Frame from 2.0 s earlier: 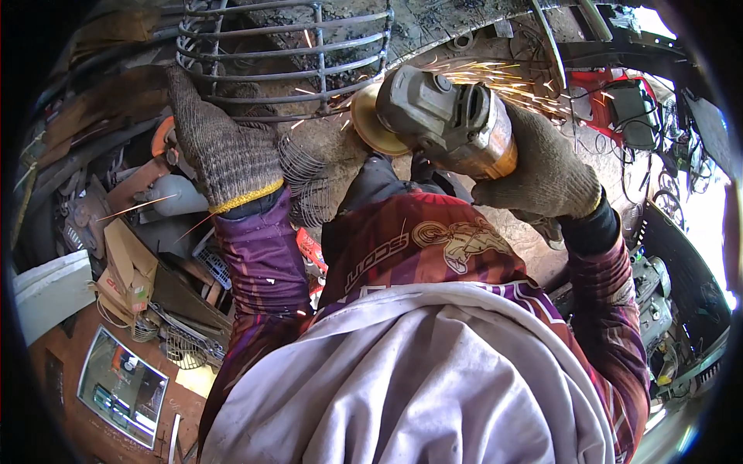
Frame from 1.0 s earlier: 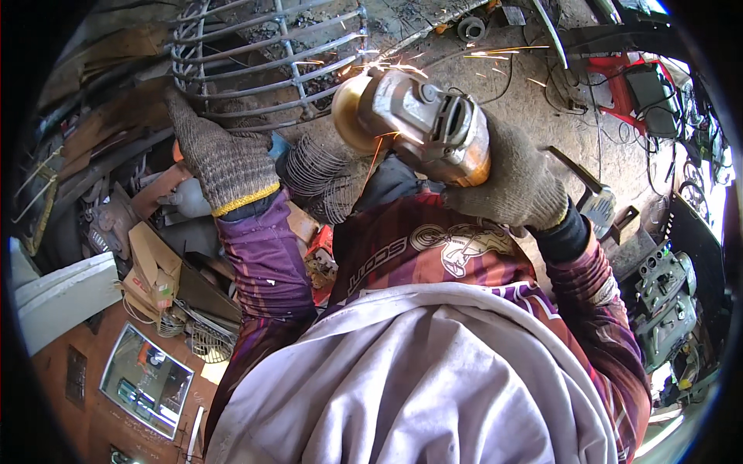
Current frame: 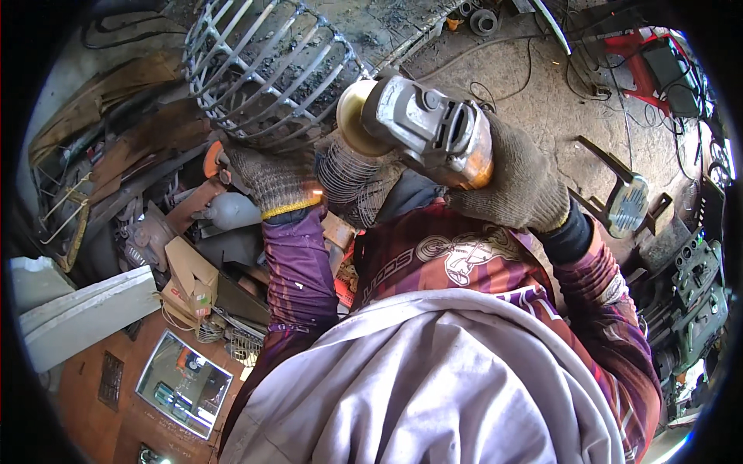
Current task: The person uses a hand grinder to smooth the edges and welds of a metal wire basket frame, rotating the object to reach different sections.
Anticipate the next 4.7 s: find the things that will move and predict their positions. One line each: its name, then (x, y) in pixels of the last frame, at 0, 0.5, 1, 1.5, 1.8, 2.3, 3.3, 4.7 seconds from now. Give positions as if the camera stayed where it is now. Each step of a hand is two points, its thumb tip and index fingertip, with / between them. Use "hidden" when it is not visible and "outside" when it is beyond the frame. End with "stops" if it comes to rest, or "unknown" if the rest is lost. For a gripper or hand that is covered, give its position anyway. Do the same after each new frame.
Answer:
metal wire basket frame: (275, 67) (279, 67) (280, 67) (286, 65) (290, 63) stops
grey and orange angle grinder: (425, 130) (419, 132) (418, 135) (431, 124) (436, 129) (443, 126) (443, 124) (463, 126)
left hand: (224, 131)/(246, 103) (246, 115)/(262, 103) (245, 125)/(260, 121) (247, 121)/(263, 113) (251, 124)/(262, 119) (253, 124)/(266, 114) (252, 123)/(267, 99) (245, 127)/(265, 96)
right hand: (454, 198)/(458, 116) (455, 203)/(455, 115) (452, 209)/(454, 112) (464, 193)/(466, 109) (472, 197)/(471, 111) (479, 197)/(478, 110) (474, 193)/(474, 107) (485, 196)/(488, 117)

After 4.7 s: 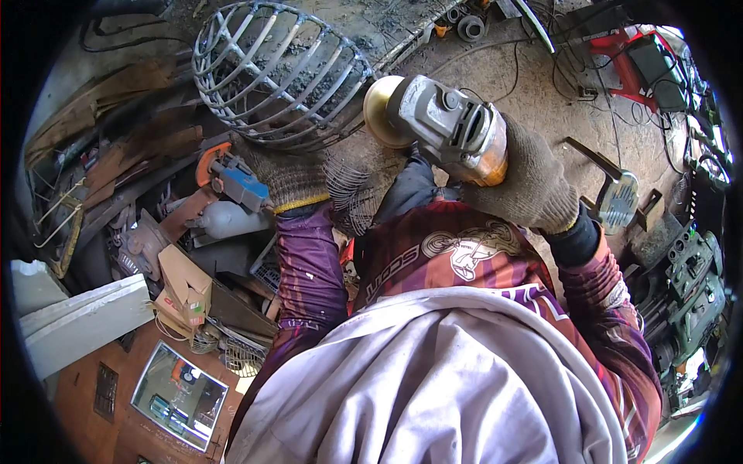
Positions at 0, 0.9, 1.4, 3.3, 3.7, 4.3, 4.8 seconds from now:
grey and orange angle grinder: (443, 128) (442, 123) (436, 132) (440, 139) (438, 142) (435, 145) (441, 133)
left hand: (235, 136)/(254, 105) (216, 134)/(233, 91) (210, 134)/(228, 95) (219, 134)/(234, 98) (224, 139)/(236, 101) (231, 135)/(245, 96) (239, 141)/(253, 104)

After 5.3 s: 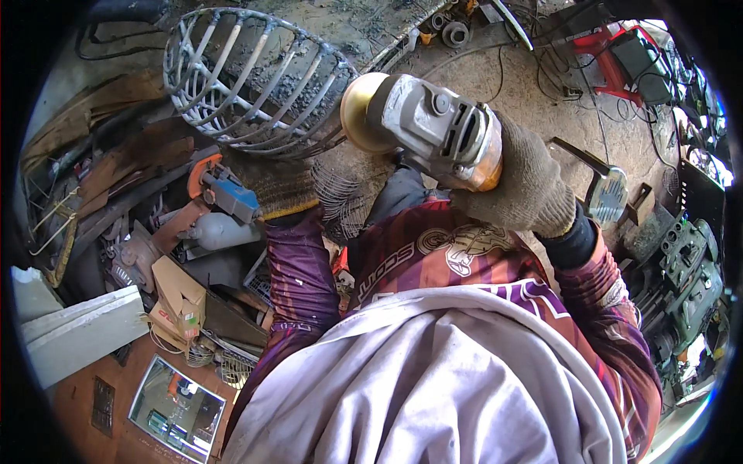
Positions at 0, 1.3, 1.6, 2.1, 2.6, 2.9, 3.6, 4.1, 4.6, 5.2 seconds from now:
metal wire basket frame: (259, 81) (278, 91) (276, 94) (277, 92) (278, 93) (278, 93) (279, 94) (282, 94) (284, 95) (289, 94)
left hand: (225, 148)/(238, 120) (190, 134)/(209, 103) (193, 128)/(215, 97) (192, 131)/(211, 103) (191, 130)/(211, 99) (193, 132)/(210, 102) (193, 132)/(211, 101) (193, 128)/(213, 97) (192, 127)/(213, 94) (192, 122)/(218, 91)
right hand: (458, 196)/(464, 113) (462, 193)/(450, 117) (464, 194)/(457, 125) (464, 193)/(458, 125) (466, 196)/(457, 126) (467, 199)/(460, 127) (471, 195)/(461, 126) (473, 199)/(459, 130) (472, 196)/(459, 125) (476, 193)/(466, 126)

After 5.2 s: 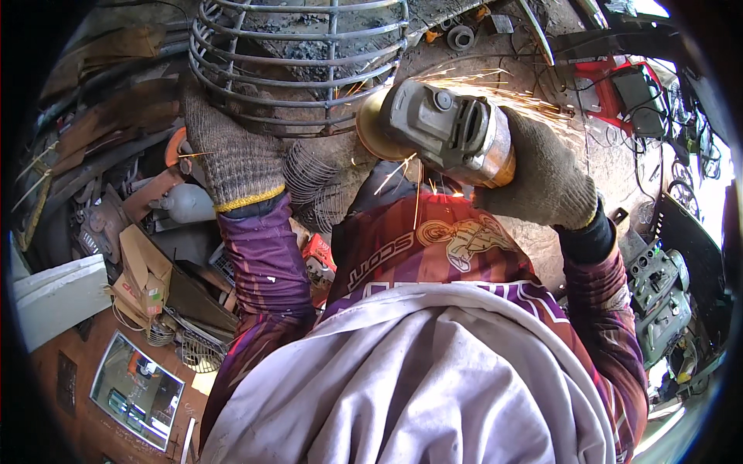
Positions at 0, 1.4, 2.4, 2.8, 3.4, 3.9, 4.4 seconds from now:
metal wire basket frame: (297, 61) (283, 60) (278, 58) (274, 60) (268, 50) (254, 44) (249, 51)
grey and orange angle grinder: (445, 130) (430, 125) (429, 122) (428, 125) (423, 128) (418, 125) (396, 131)
left hand: (189, 74)/(222, 47) (182, 61)/(212, 40) (174, 59)/(196, 45) (173, 60)/(194, 47) (167, 57)/(188, 44) (159, 59)/(181, 52) (165, 41)/(190, 39)
right hand: (478, 191)/(477, 124) (459, 189)/(451, 120) (458, 184)/(450, 111) (453, 188)/(452, 108) (440, 183)/(453, 117) (433, 181)/(446, 119) (412, 184)/(424, 124)

